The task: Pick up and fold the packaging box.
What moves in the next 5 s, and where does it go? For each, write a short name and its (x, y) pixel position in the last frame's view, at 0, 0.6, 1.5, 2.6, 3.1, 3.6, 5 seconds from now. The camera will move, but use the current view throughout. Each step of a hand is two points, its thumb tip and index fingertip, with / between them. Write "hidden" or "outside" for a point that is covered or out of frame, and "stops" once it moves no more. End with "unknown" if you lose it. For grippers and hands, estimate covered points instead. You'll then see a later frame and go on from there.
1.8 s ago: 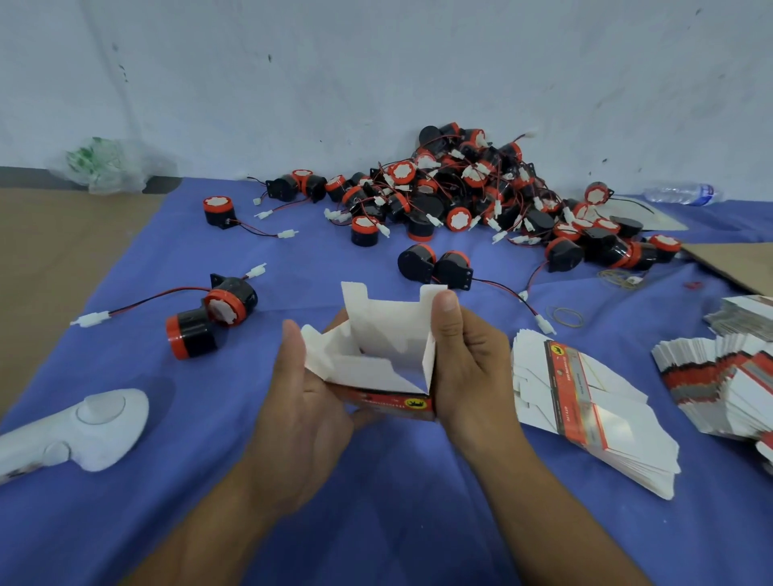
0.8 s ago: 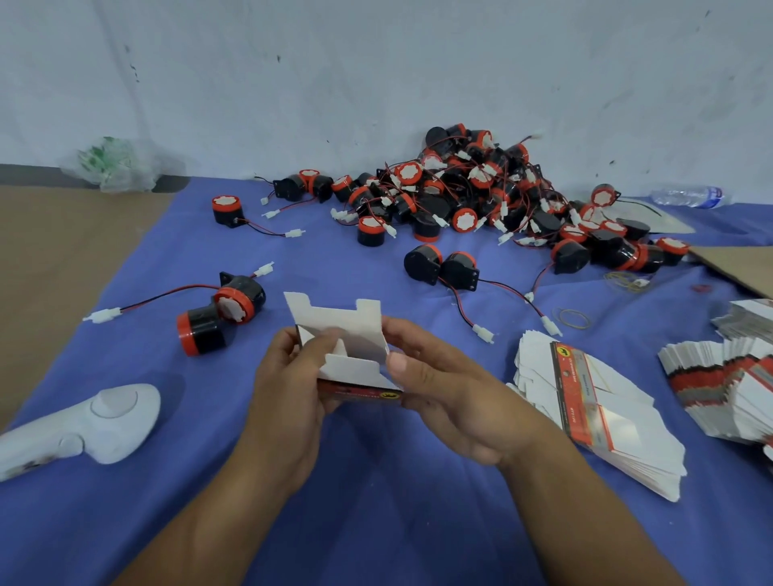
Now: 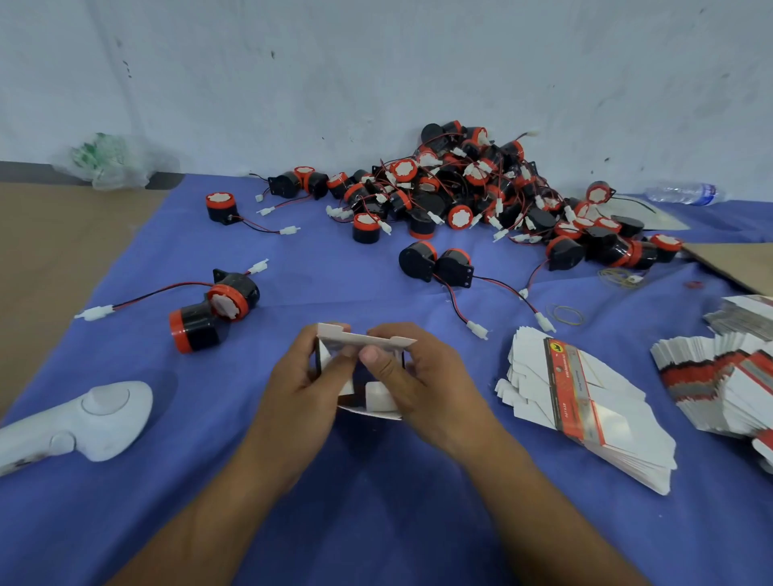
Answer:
red and white packaging box: (365, 372) (357, 358) (364, 328) (362, 368) (361, 362) (351, 361) (371, 356)
left hand: (355, 344)/(359, 334) (320, 317)/(377, 325) (368, 350)/(336, 312) (394, 399)/(363, 313) (388, 381)/(346, 312) (391, 369)/(339, 311) (371, 388)/(349, 331)
right hand: (364, 340)/(362, 351) (384, 323)/(370, 313) (377, 324)/(379, 288) (364, 353)/(363, 305) (355, 355)/(352, 324) (357, 336)/(359, 288) (378, 388)/(392, 366)

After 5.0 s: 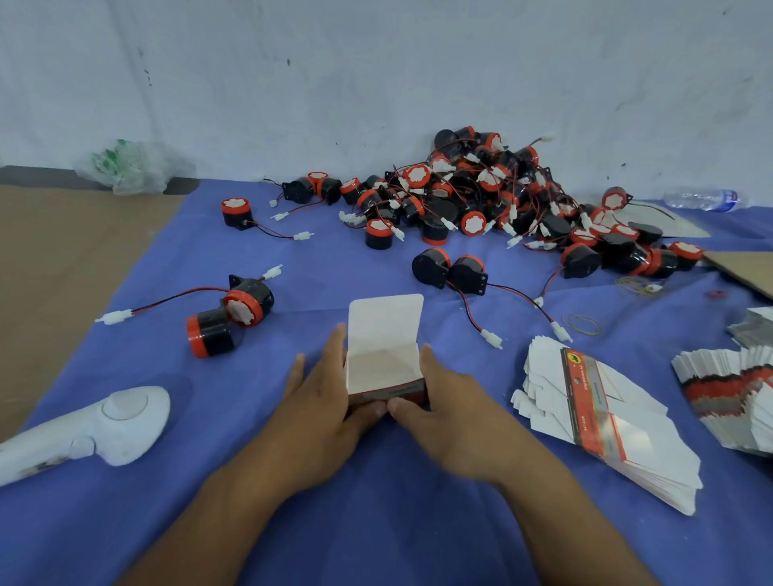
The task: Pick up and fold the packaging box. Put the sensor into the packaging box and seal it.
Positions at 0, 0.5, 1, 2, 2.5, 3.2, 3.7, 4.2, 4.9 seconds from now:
red and white packaging box: (385, 365) (401, 319) (361, 375) (373, 362) (375, 371) (384, 376) (385, 373) (379, 377) (383, 366)
black and red wired sensor: hidden (231, 298) (218, 234) (377, 371) (380, 373) (393, 375) hidden hidden hidden
left hand: (385, 397)/(364, 339) (355, 390)/(350, 352) (366, 384)/(348, 337) (382, 393)/(383, 352) (358, 357)/(353, 327) (365, 371)/(379, 345) (392, 385)/(386, 385) (364, 378)/(377, 372) (372, 383)/(365, 352)
right hand: (392, 397)/(406, 375) (231, 290)/(232, 263) (215, 193)/(229, 215) (374, 341)/(389, 352) (377, 378)/(376, 378) (395, 334)/(394, 330) (382, 347)/(383, 358) (380, 342)/(378, 343) (385, 364)/(393, 379)

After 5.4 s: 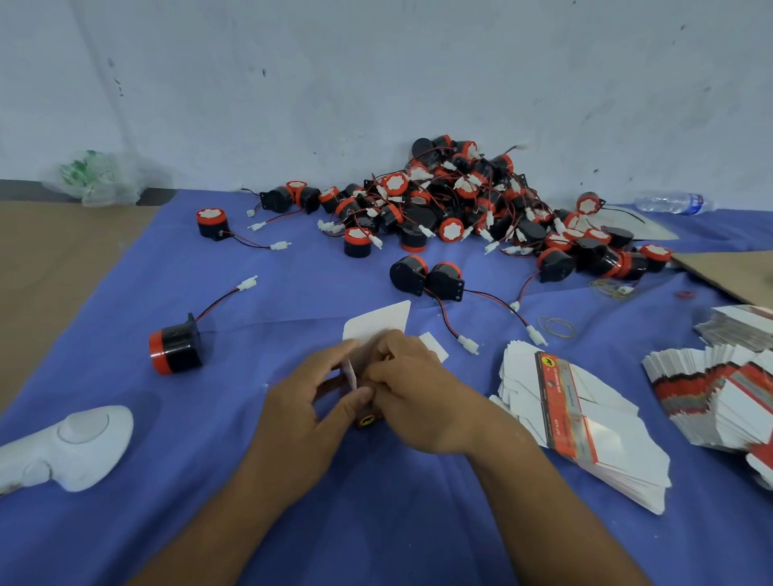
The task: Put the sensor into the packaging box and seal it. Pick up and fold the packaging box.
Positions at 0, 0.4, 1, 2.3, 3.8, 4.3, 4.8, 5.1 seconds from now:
red and white packaging box: (368, 375) (377, 378) (365, 390) (356, 397) hidden hidden hidden hidden
red and white packaging box: hidden hidden hidden hidden hidden (592, 415) (724, 323) (429, 322)
left hand: (373, 386)/(362, 341) (357, 383)/(375, 359) (330, 380)/(361, 352) (329, 368)/(355, 355) (335, 381)/(341, 389) (336, 388)/(343, 395) (337, 384)/(344, 392) (317, 337)/(335, 318)
right hand: (371, 384)/(371, 409) (428, 328)/(424, 332) (370, 390)/(356, 356) (374, 370)/(358, 356) unknown

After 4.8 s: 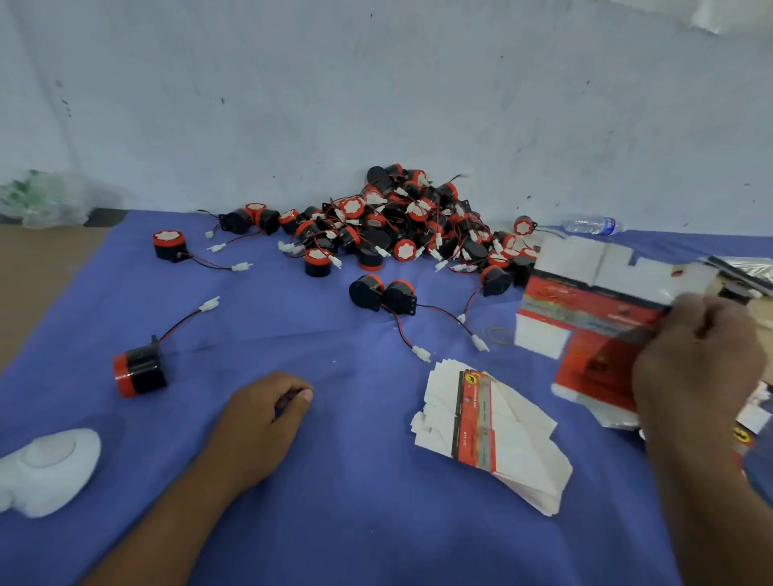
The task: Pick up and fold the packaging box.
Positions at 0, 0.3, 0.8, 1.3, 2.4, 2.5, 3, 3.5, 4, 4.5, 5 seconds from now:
red and white packaging box: (610, 324) (385, 332) (313, 365) (291, 331) (314, 378) (303, 381) (305, 415) (322, 403) (317, 387) (316, 391) (311, 371)
left hand: (304, 393)/(311, 400) (287, 350)/(301, 333) (293, 363)/(332, 360) (295, 383)/(300, 362) (314, 386)/(308, 357) (292, 375)/(300, 359) (288, 376)/(306, 361) (308, 380)/(318, 343) (318, 380)/(326, 347) (295, 356)/(286, 335) (359, 409)/(315, 328)
right hand: (699, 292)/(664, 306) (429, 310)/(422, 317) (288, 404)/(311, 335) (316, 376)/(328, 383) (357, 339)/(348, 358) (342, 352)/(328, 375) (324, 384)/(313, 356) (337, 362)/(323, 362) (338, 349)/(318, 363) (333, 365)/(314, 357) (322, 351)/(322, 361)

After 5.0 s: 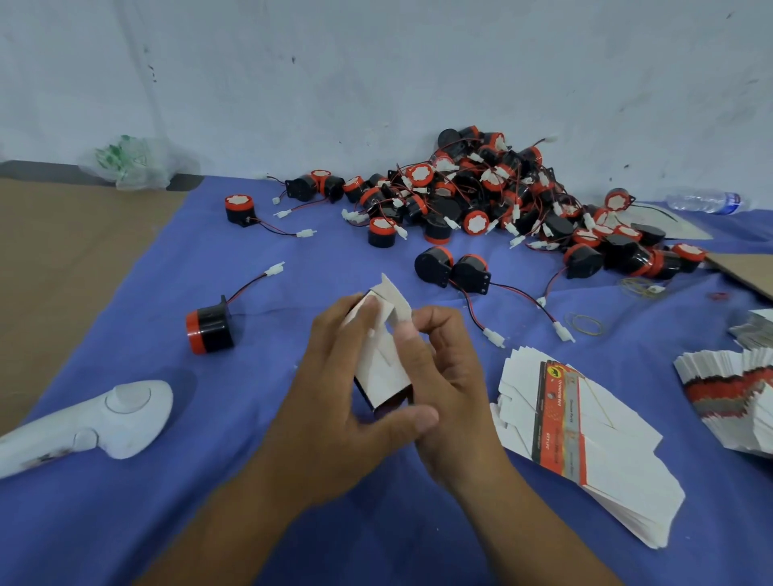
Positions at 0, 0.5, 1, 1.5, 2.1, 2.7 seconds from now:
red and white packaging box: (380, 348) (379, 368) (372, 367) (381, 374) (392, 346) (389, 347)
left hand: (435, 398)/(386, 300) (432, 404)/(381, 321) (405, 388)/(363, 314) (409, 386)/(367, 322) (383, 358)/(390, 326) (381, 386)/(359, 366)
right hand: (394, 327)/(392, 337) (375, 350)/(365, 321) (377, 347)/(369, 298) (378, 358)/(372, 324) (378, 406)/(367, 373) (396, 377)/(413, 355)

